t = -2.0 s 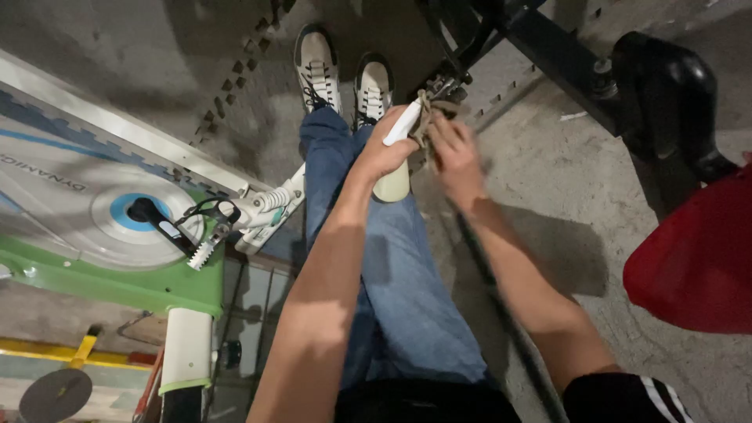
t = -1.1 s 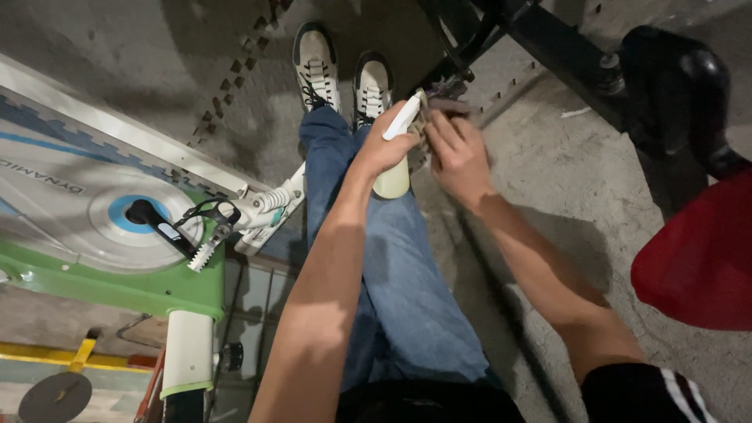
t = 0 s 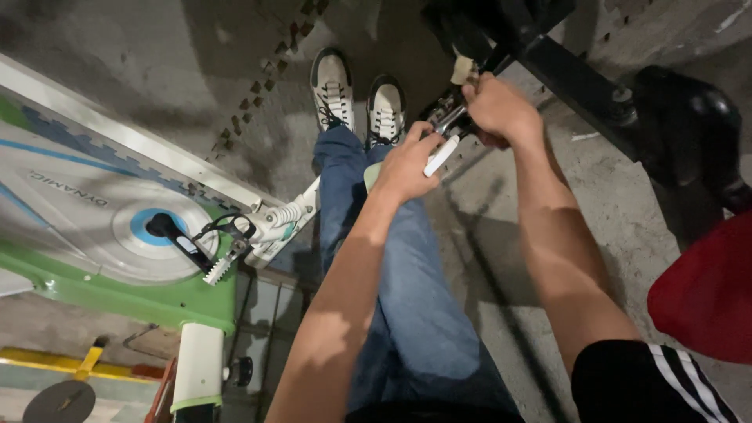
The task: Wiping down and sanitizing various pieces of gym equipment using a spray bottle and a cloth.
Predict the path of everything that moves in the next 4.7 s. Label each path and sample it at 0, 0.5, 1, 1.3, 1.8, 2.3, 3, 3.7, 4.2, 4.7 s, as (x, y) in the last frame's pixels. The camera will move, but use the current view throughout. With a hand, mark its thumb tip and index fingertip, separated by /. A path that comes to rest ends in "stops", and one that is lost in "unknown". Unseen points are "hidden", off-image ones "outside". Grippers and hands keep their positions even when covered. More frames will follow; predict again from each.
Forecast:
pale yellow spray bottle with white trigger: (408, 170) (406, 177) (406, 187) (409, 185) stops
brown patterned cloth: (468, 78) (465, 52) (482, 123) (477, 136) (477, 136) (482, 151) (464, 154) (473, 152) (487, 141) (492, 144)
black bike pedal with orange reflector: (445, 113) (459, 121) (455, 118) (455, 113) (455, 116) (459, 117) (458, 116) (459, 113) (455, 113) (452, 112)
left hand: (435, 169)/(442, 142) (430, 170)/(438, 132) (425, 175)/(436, 126) (428, 174)/(438, 126) (429, 172)/(424, 111) (434, 168)/(441, 122) (431, 175)/(449, 138) (429, 172)/(445, 127) (432, 168)/(446, 131) (432, 170)/(448, 134)
right hand: (466, 88)/(477, 97) (461, 56)/(459, 55) (489, 117)/(479, 105) (476, 131)/(498, 114) (472, 127)/(483, 106) (485, 147)/(487, 143) (459, 138)/(455, 145) (466, 142)/(465, 141) (485, 155)/(490, 134) (466, 158)/(466, 126)

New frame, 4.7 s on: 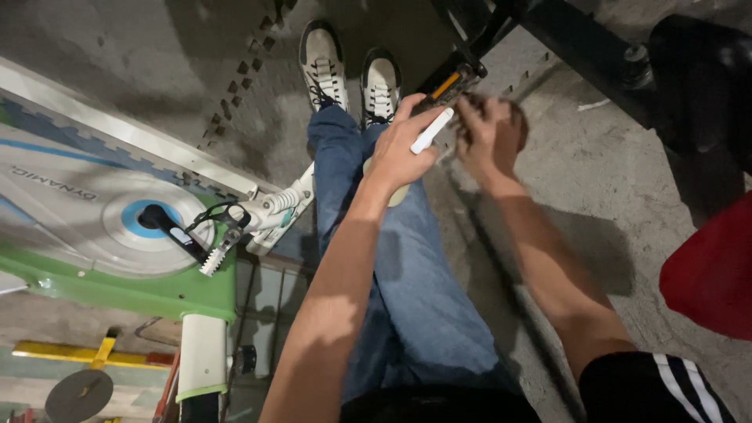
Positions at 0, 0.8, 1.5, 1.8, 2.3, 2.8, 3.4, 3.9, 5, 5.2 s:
pale yellow spray bottle with white trigger: (404, 161) (407, 160) (407, 157) (401, 158) (398, 151) (384, 128) (385, 137) (372, 89) (414, 129) (423, 135)
brown patterned cloth: (491, 118) (472, 105) (489, 66) (452, 60) (450, 58) outside (489, 21) outside (535, 7) (578, 47)
left hand: (428, 148)/(443, 109) (427, 145)/(440, 99) (428, 143)/(436, 89) (423, 139)/(433, 98) (424, 133)/(435, 96) (406, 100)/(409, 58) (403, 109)/(407, 74) (388, 58)/outside (444, 103)/(458, 46) (454, 112)/(472, 63)
right hand: (464, 134)/(463, 99) (502, 75)/(483, 107) (486, 76)/(501, 60) (446, 92)/(466, 30) (444, 93)/(462, 32) (454, 2)/outside (452, 15)/(462, 6) outside (543, 13)/outside (555, 83)/(589, 34)

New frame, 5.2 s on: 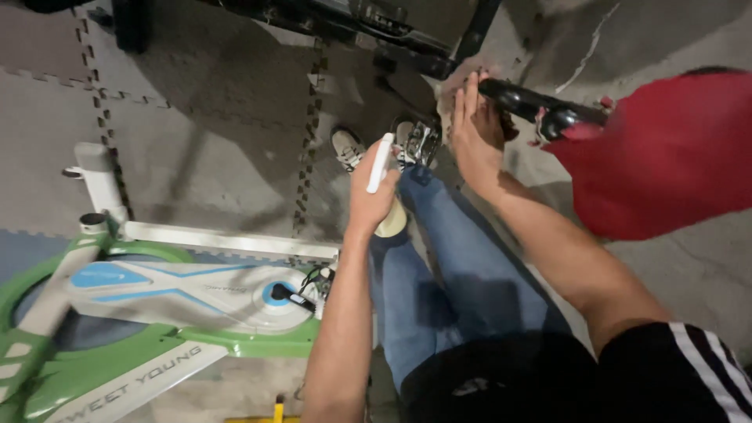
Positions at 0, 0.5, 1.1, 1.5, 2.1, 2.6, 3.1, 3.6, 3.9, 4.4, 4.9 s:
pale yellow spray bottle with white trigger: (384, 194) (434, 220) (438, 275) (435, 315) (480, 396) (496, 419) outside (628, 369) (627, 326) (517, 246) (515, 242)
brown patterned cloth: (468, 96) (471, 102) (501, 85) (498, 89) (503, 157) (537, 202) (539, 309) (681, 322) outside outside outside
left hand: (395, 175)/(394, 147) (457, 196)/(456, 153) (453, 247)/(437, 197) (453, 285)/(429, 226) (526, 357)/(515, 283) (592, 396)/(588, 341) outside/(658, 402) (744, 355)/(718, 323) (713, 302)/outside (603, 254)/(639, 162) (601, 247)/(631, 149)
right hand: (468, 120)/(468, 88) (463, 128)/(466, 97) (478, 100)/(488, 80) (561, 168)/(514, 113) (514, 190)/(493, 164) (556, 234)/(556, 194) (535, 343)/(555, 304) (650, 351)/(696, 322) (678, 245)/outside (732, 84)/(738, 62) (697, 120)/(690, 92)

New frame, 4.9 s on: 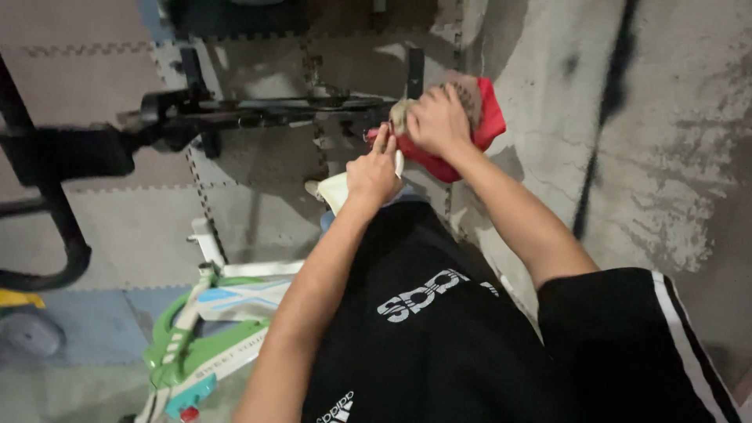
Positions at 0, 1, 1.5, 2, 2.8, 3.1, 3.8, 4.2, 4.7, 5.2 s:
pale yellow spray bottle with white trigger: (354, 184) (350, 185) (370, 177) (371, 175) (371, 168) (370, 168) (344, 161) (327, 152) (344, 168) (404, 196)
brown patterned cloth: (447, 105) (421, 109) (452, 92) (462, 141) (478, 99) (461, 135) (444, 165) (433, 171) (416, 143) (476, 148)
left hand: (393, 178)/(391, 135) (378, 173)/(381, 141) (402, 181)/(414, 134) (408, 174)/(414, 133) (410, 161)/(413, 131) (410, 168)/(417, 129) (371, 167)/(397, 148) (346, 165)/(376, 150) (373, 173)/(384, 164) (437, 200)/(436, 185)
right hand: (409, 117)/(410, 106) (393, 131)/(396, 115) (435, 99)/(442, 76) (435, 169)/(434, 144) (459, 108)/(474, 83) (434, 161)/(443, 132) (438, 158)/(458, 177) (445, 166)/(452, 177) (369, 148)/(404, 134) (477, 152)/(489, 149)

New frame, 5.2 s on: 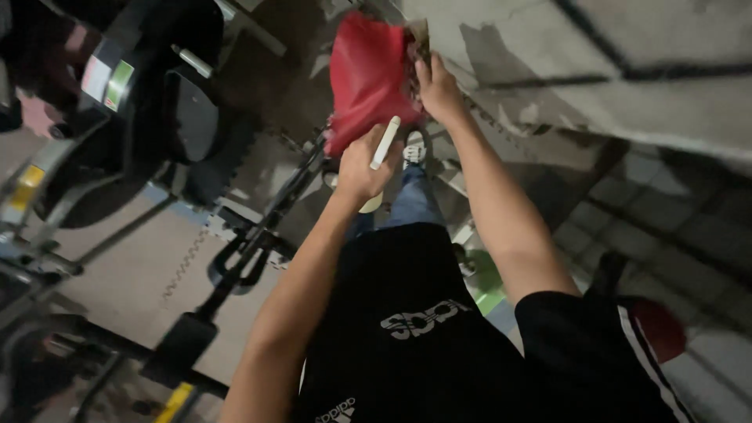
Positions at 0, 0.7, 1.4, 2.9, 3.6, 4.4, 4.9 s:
pale yellow spray bottle with white trigger: (374, 172) (420, 121) (418, 122) (322, 211) (325, 197) (340, 188) (369, 177)
brown patterned cloth: (417, 61) (420, 42) (434, 37) hidden hidden hidden (389, 154)
left hand: (400, 146)/(391, 134) (432, 80)/(420, 88) (427, 85)/(417, 92) (333, 186)/(333, 187) (334, 173)/(332, 177) (348, 165)/(348, 160) (370, 151)/(366, 148)
right hand: (419, 63)/(431, 49) (415, 67)/(401, 39) (430, 49)/(427, 33) (355, 121)/(357, 109) (334, 128)/(341, 117) (336, 139)/(337, 141) (387, 151)/(379, 147)

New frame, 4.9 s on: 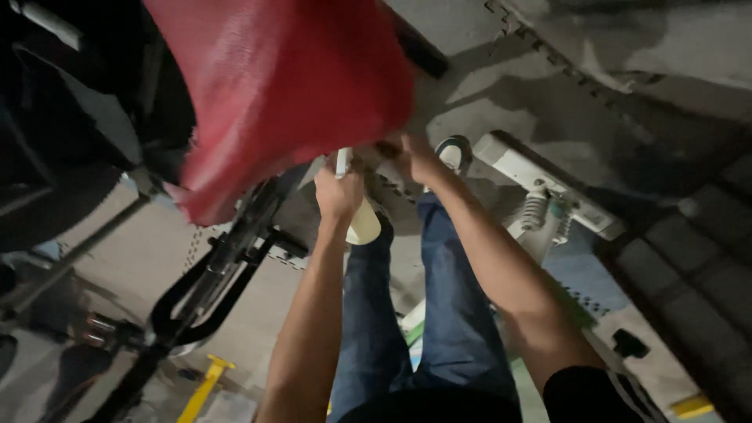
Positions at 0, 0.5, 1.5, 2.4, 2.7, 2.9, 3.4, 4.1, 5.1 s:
pale yellow spray bottle with white trigger: (355, 202) (342, 163) (359, 118) (384, 96) (387, 96) (387, 97) (378, 102) (421, 116) (156, 421)
brown patterned cloth: (394, 155) (450, 116) (347, 66) (438, 64) (429, 58) (442, 82) (420, 57) (438, 92) (436, 271)
left hand: (353, 160)/(349, 153) (382, 130)/(376, 112) (386, 108)/(382, 85) (416, 98)/(408, 91) (418, 98)/(420, 90) (411, 101)/(417, 87) (394, 83)/(382, 76) (426, 93)/(426, 79) (126, 388)/(117, 354)
right hand: (389, 150)/(377, 144) (458, 123)/(451, 107) (348, 88)/(341, 57) (415, 100)/(417, 71) (411, 75)/(414, 58) (423, 97)/(426, 80) (404, 76)/(409, 55) (440, 122)/(447, 97) (419, 275)/(451, 202)

